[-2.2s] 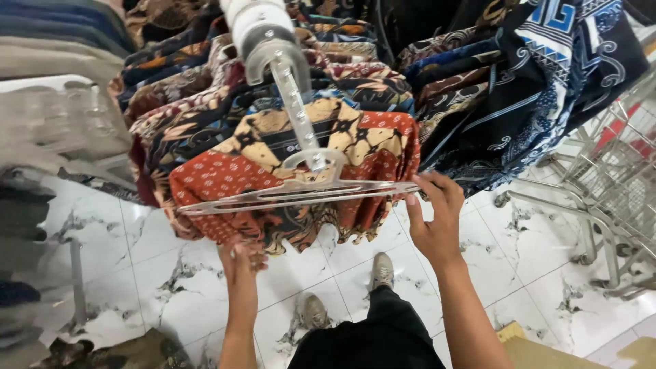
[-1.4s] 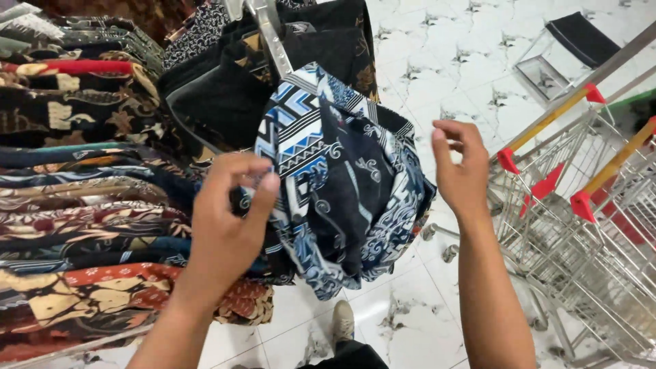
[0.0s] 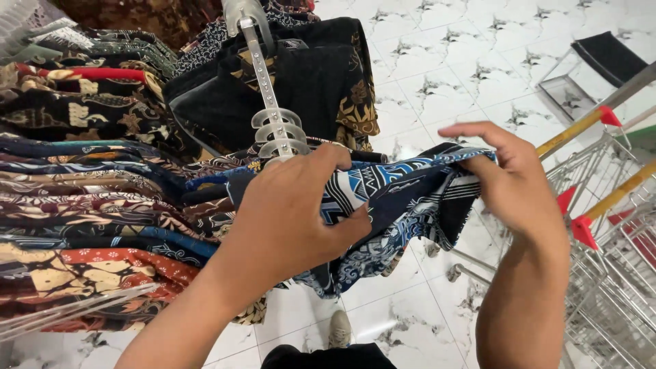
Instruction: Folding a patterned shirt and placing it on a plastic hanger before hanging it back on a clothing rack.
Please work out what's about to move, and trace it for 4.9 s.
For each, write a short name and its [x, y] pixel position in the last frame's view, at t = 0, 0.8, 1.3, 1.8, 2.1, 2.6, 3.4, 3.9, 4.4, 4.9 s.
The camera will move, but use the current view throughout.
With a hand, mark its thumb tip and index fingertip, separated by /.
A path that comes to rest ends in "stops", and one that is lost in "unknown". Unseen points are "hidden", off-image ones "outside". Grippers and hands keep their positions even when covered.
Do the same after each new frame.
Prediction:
black and blue patterned shirt: [384, 210] outside outside outside outside outside outside outside outside outside
left hand: [366, 208]/[350, 167] outside outside outside outside outside outside outside outside outside
right hand: [474, 161]/[441, 137] outside outside outside outside outside outside outside outside outside

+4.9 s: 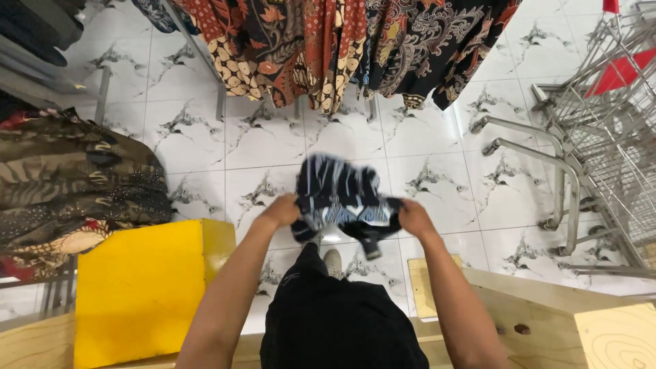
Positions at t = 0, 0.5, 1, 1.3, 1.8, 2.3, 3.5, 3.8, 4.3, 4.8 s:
black and blue patterned shirt: [343, 200] [360, 164] [365, 167] [367, 171] [361, 169] [334, 213] [350, 195] [323, 160] [253, 105] [229, 80]
left hand: [299, 210]/[300, 201] [288, 205]/[301, 179] [289, 137]/[298, 94] [293, 220]/[304, 197] [286, 156]/[295, 106] [300, 238]/[302, 234] [315, 189]/[296, 155] [306, 160]/[260, 124] [211, 99]/[202, 89] [178, 58]/[171, 53]
right hand: [400, 207]/[396, 200] [422, 223]/[414, 193] [453, 155]/[455, 111] [410, 229]/[402, 202] [451, 145]/[462, 115] [393, 241]/[390, 231] [406, 176]/[397, 181] [383, 152]/[375, 159] [304, 89]/[298, 84] [296, 83]/[290, 74]

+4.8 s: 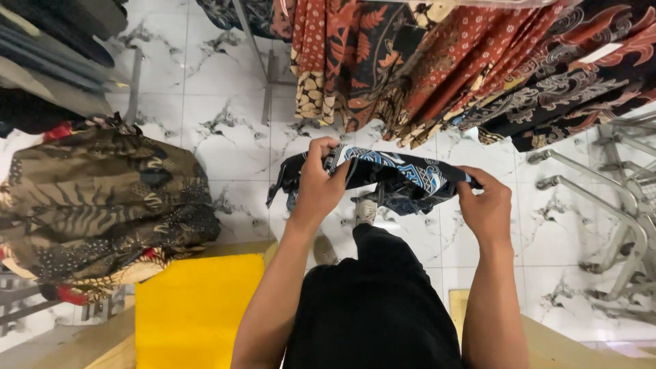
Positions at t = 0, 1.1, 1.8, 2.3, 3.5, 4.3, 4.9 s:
black and blue patterned shirt: [390, 176] [367, 72] [370, 65] [350, 57] [317, 123] [313, 228] [299, 210]
clear plastic hanger: hidden outside [439, 28] [427, 66] [385, 134] [356, 222] [365, 197]
left hand: [346, 156]/[336, 146] [356, 63]/[340, 55] [343, 38]/[336, 24] [321, 23]/[308, 5] [334, 150]/[336, 109] [297, 232]/[289, 208] [334, 234]/[325, 212]
right hand: [460, 180]/[455, 169] outside [483, 29]/[467, 54] [459, 72]/[445, 78] [377, 144]/[372, 118] [353, 229]/[367, 227] [340, 219]/[351, 221]

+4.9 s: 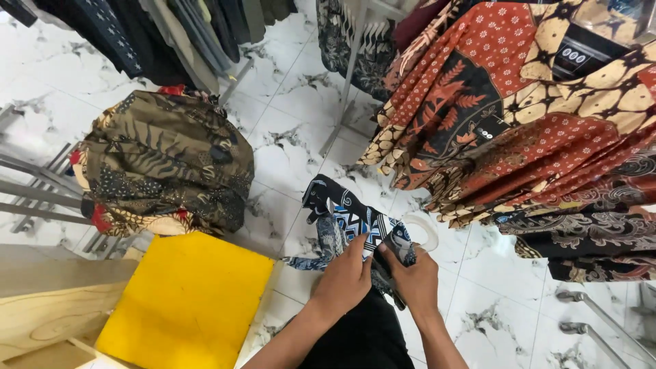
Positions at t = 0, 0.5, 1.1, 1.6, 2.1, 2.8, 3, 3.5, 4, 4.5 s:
black and blue patterned shirt: [348, 223] [385, 253] [377, 281] [384, 278] [378, 254] [386, 252] [385, 246] [383, 238] [399, 226] [427, 222]
clear plastic hanger: [412, 236] [414, 254] [410, 277] [409, 276] [401, 257] [396, 222] [390, 218] [373, 207] [389, 199] [437, 205]
left hand: [372, 257]/[368, 235] [385, 262]/[384, 231] [388, 275]/[372, 260] [382, 271]/[371, 251] [370, 255]/[363, 239] [373, 227]/[360, 213] [363, 227]/[348, 212] [357, 219]/[340, 206] [374, 208]/[362, 192] [418, 205]/[409, 191]
right hand: [383, 245]/[389, 253] [393, 261]/[403, 275] [409, 279]/[408, 279] [424, 268]/[416, 263] [446, 264]/[443, 237] [443, 265]/[448, 235] [450, 254]/[468, 232] [444, 248]/[444, 252] [424, 250]/[425, 253] [451, 229]/[459, 215]

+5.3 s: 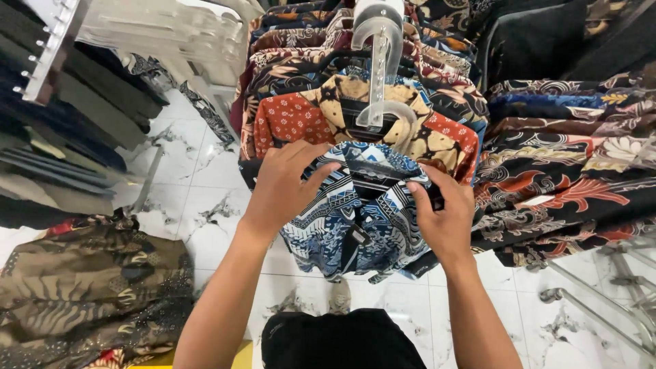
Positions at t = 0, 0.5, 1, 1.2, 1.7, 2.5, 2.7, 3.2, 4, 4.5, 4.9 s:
black and blue patterned shirt: [359, 215] [363, 202] [364, 201] [360, 204] [362, 206] [373, 199] [371, 196] [364, 201] [354, 208] [351, 199] [356, 187]
clear plastic hanger: [377, 159] [374, 153] [370, 149] [370, 157] [371, 158] [374, 146] [373, 146] [373, 152] stops
left hand: [339, 168]/[334, 150] [337, 161]/[332, 147] [341, 162]/[340, 149] [288, 183]/[276, 163] [264, 188]/[261, 184] [340, 157]/[339, 142] [343, 161]/[341, 147] [287, 211]/[280, 198] [261, 271]/[260, 273] [333, 260]/[334, 259] [308, 199]/[306, 186]
right hand: [409, 182]/[421, 165] [409, 173]/[417, 157] [405, 160]/[404, 151] [426, 180]/[434, 164] [474, 192]/[470, 194] [407, 163]/[413, 152] [401, 161]/[405, 156] [443, 204]/[449, 203] [433, 272]/[455, 271] [380, 208]/[403, 200] [423, 193]/[461, 181]

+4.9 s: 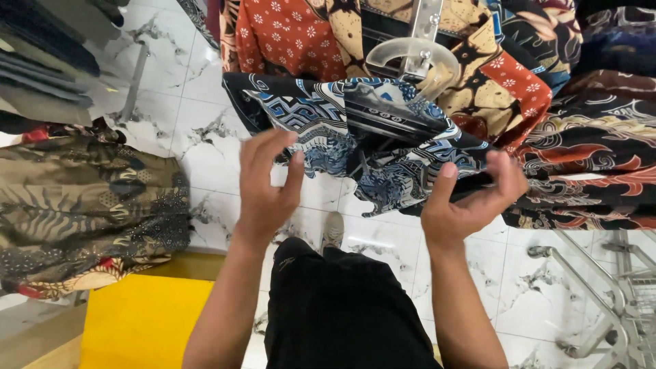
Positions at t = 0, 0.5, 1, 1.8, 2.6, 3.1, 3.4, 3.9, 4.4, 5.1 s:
black and blue patterned shirt: [364, 144] [371, 146] [363, 134] [353, 135] [356, 136] [361, 140] [373, 155] [363, 204] [310, 294] [308, 294]
clear plastic hanger: [398, 99] [395, 81] [399, 92] [399, 92] [399, 92] [399, 92] [399, 92] hidden hidden hidden
left hand: [298, 152]/[296, 134] [335, 97]/[331, 77] [322, 172]/[322, 159] [358, 190]/[360, 183] [361, 158]/[325, 140] [315, 169]/[307, 158] [351, 199]/[345, 209] [346, 292]/[332, 242] [311, 336]/[301, 336] outside
right hand: [451, 162]/[509, 154] [440, 111]/[441, 109] [391, 147]/[409, 150] [374, 180]/[386, 172] [390, 188]/[389, 181] [399, 203]/[393, 205] [377, 213]/[379, 234] [358, 257]/[364, 279] [335, 335]/[345, 314] [298, 367]/[298, 361]

